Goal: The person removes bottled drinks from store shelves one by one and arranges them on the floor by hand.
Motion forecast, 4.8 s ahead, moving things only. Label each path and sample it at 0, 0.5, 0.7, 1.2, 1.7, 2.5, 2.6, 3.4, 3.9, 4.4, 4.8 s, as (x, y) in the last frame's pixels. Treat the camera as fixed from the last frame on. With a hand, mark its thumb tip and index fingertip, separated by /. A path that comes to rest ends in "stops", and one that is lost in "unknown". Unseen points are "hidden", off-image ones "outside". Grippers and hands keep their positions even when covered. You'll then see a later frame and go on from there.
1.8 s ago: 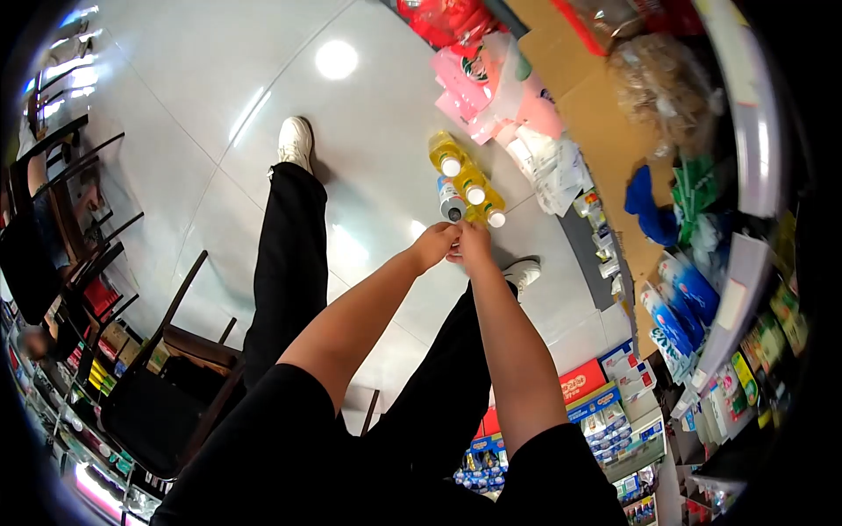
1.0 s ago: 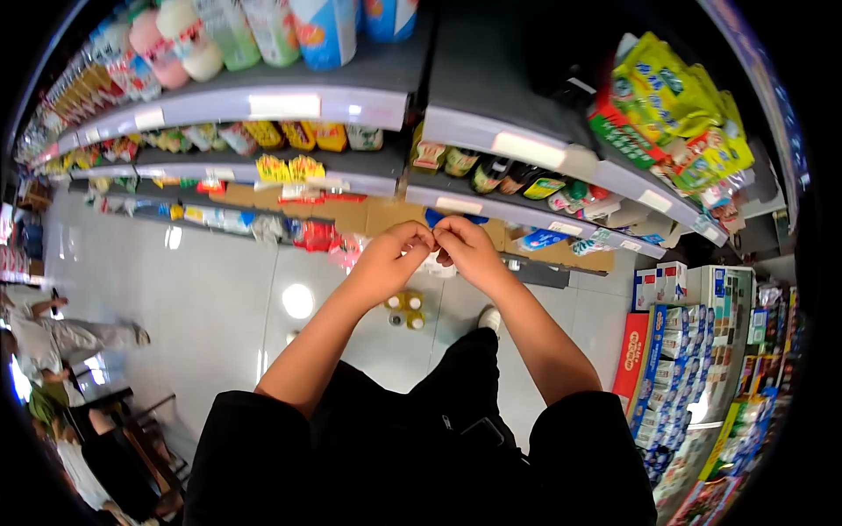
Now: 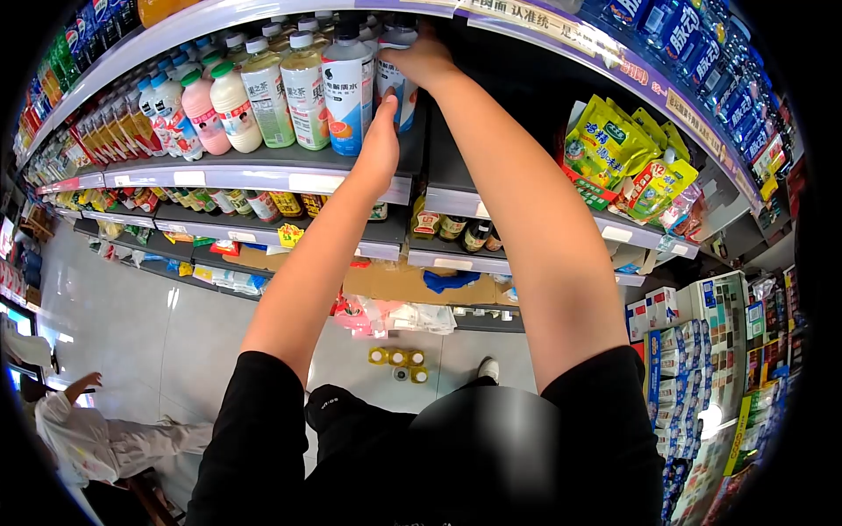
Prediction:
black-capped drink bottle with white and blue label: (396, 79) (401, 84) (413, 84) (504, 247) (424, 342) (396, 391) (393, 394) (385, 386) (377, 373) (381, 370) (384, 371)
left hand: (390, 95)/(391, 90) (392, 102)/(395, 99) (392, 113)/(402, 107) (452, 308)/(465, 258) (407, 320)/(439, 320) (386, 373)/(404, 381) (383, 378)/(398, 385) (381, 387)/(388, 388) (370, 378)/(377, 376) stops
right hand: (377, 55)/(414, 24) (384, 73)/(427, 42) (402, 92)/(444, 49) (504, 293)/(578, 241) (428, 367)/(437, 331) (397, 396)/(402, 383) (394, 399)/(400, 387) (382, 391)/(392, 389) (372, 376)/(382, 376) (378, 373)/(388, 372) (382, 373)/(390, 371)

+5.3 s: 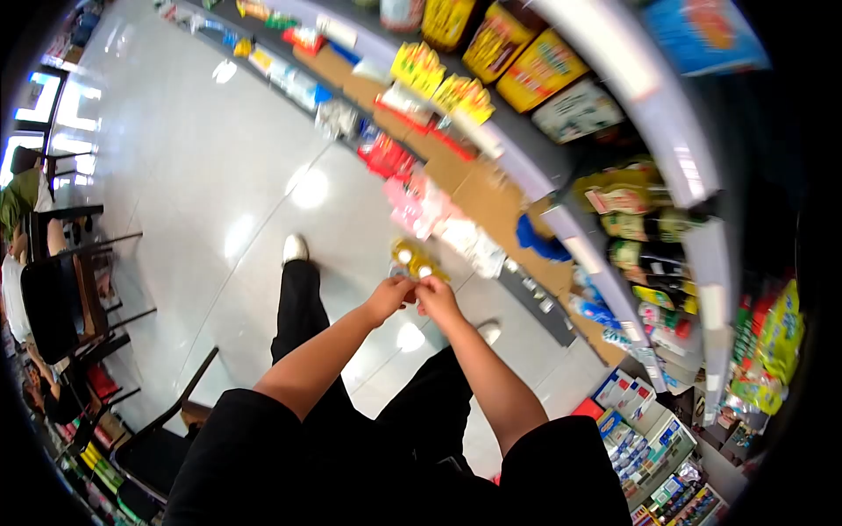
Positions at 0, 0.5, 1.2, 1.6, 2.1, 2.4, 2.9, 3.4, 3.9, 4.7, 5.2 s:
black-capped drink bottle with white and blue label: (704, 36) (704, 36) (704, 36) hidden (692, 13) (707, 11) hidden (452, 321) (388, 317) (388, 293) (393, 292)
left hand: (412, 281)/(416, 287) (530, 295)/(524, 290) unknown
right hand: (417, 286)/(415, 286) (531, 300)/(533, 288) unknown

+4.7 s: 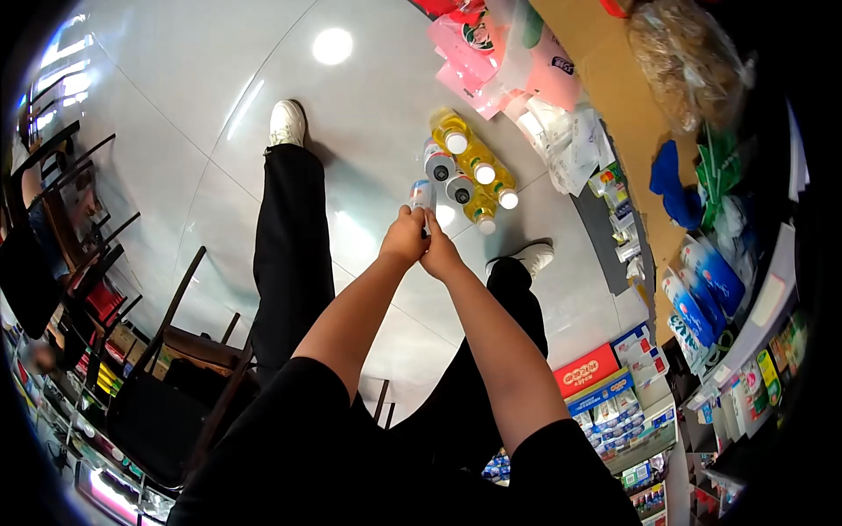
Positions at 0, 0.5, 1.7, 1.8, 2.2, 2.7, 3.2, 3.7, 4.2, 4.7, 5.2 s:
left hand: (426, 238)/(419, 220) (434, 222)/(427, 209) (429, 331)/(432, 317) (441, 376)/(442, 357) (470, 519)/(487, 486) outside/(535, 514) outside/(555, 525) outside/(543, 521) outside outside unknown
right hand: (419, 246)/(429, 208) (429, 233)/(437, 204) (448, 456)/(446, 445) outside/(444, 521) outside outside outside outside outside unknown

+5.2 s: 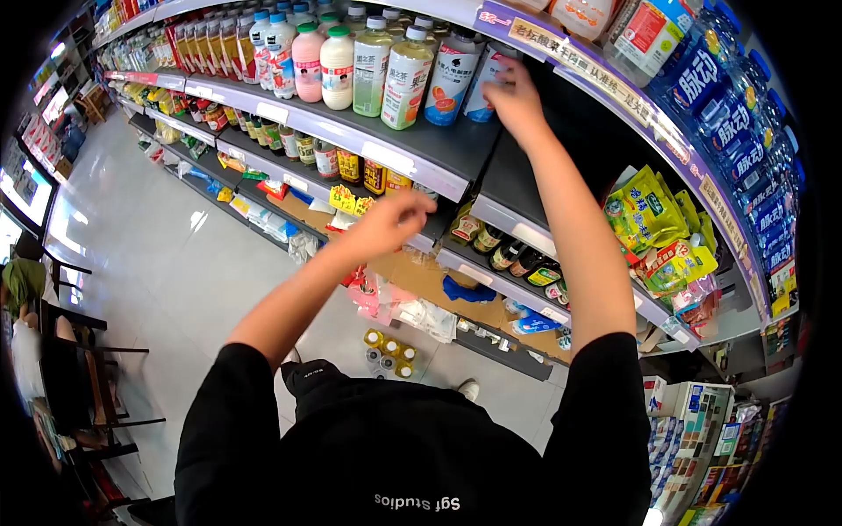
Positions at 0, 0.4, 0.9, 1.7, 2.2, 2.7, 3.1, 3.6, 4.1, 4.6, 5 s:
black-capped drink bottle with white and blue label: (450, 80) (449, 78) (457, 78) (439, 255) (378, 375) (356, 372) (362, 371) stops
left hand: (419, 220)/(430, 210) (450, 116)/(446, 79) (475, 109)/(436, 67) (439, 290)/(428, 226) (378, 382)/(373, 353) (357, 383)/(347, 371) (352, 369)/(355, 373) (359, 364)/(362, 367) (362, 366)/(366, 367) (380, 341)/(383, 343) (381, 311)/(386, 313)
right hand: (482, 84)/(499, 63) (447, 46)/(464, 15) (451, 74)/(467, 51) (423, 260)/(437, 234) (370, 375)/(378, 362) (352, 377)/(358, 367) (358, 376)/(366, 369) (366, 365)/(372, 366) (362, 371)/(368, 371) (378, 342)/(380, 340) (382, 316)/(384, 312)

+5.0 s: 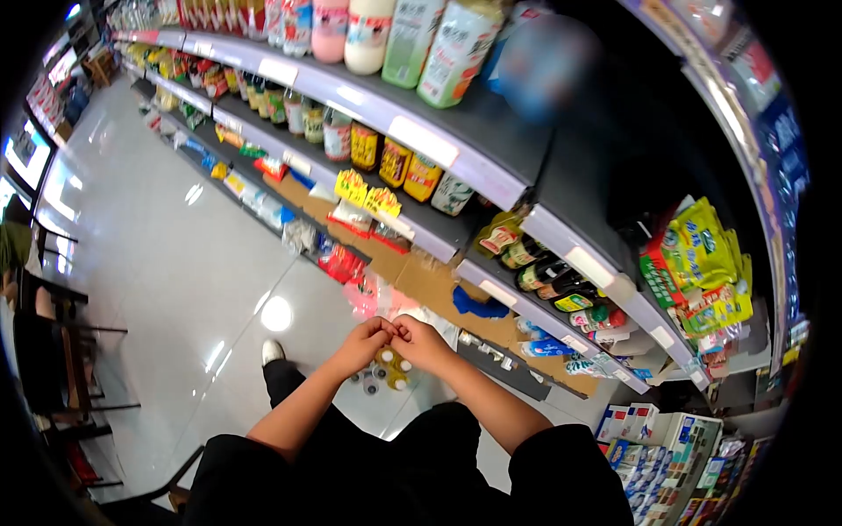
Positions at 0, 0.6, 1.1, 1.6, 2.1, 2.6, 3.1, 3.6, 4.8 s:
black-capped drink bottle with white and blue label: (548, 81) (548, 81) (558, 70) (564, 65) (572, 113) (527, 330) (365, 379) (336, 359) (344, 347)
left hand: (390, 333)/(395, 335) (498, 255)/(505, 251) (552, 71)/(553, 63) (568, 96)/(546, 52) (588, 132)/(574, 80) (534, 340)/(546, 308) (368, 387)/(361, 358) (338, 367)/(328, 356) (338, 349)/(343, 352)
right hand: (390, 337)/(392, 333) (500, 272)/(504, 243) (569, 45)/(601, 14) (564, 47)/(596, 26) (584, 120)/(608, 99) (525, 403)/(584, 359) (359, 383)/(364, 367) (330, 360)/(333, 351) (349, 356)/(352, 347)

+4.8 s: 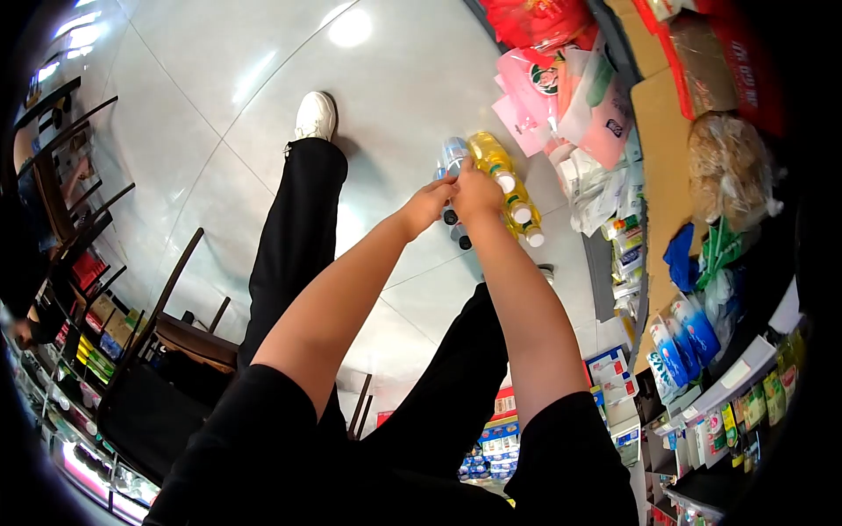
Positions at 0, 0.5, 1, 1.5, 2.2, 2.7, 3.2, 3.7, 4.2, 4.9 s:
black-capped drink bottle with white and blue label: hidden hidden hidden hidden hidden hidden hidden (678, 517) (427, 289) (428, 184)
left hand: (455, 187)/(455, 180) (514, 234)/(517, 234) unknown
right hand: (460, 187)/(471, 171) (503, 277)/(528, 234) unknown

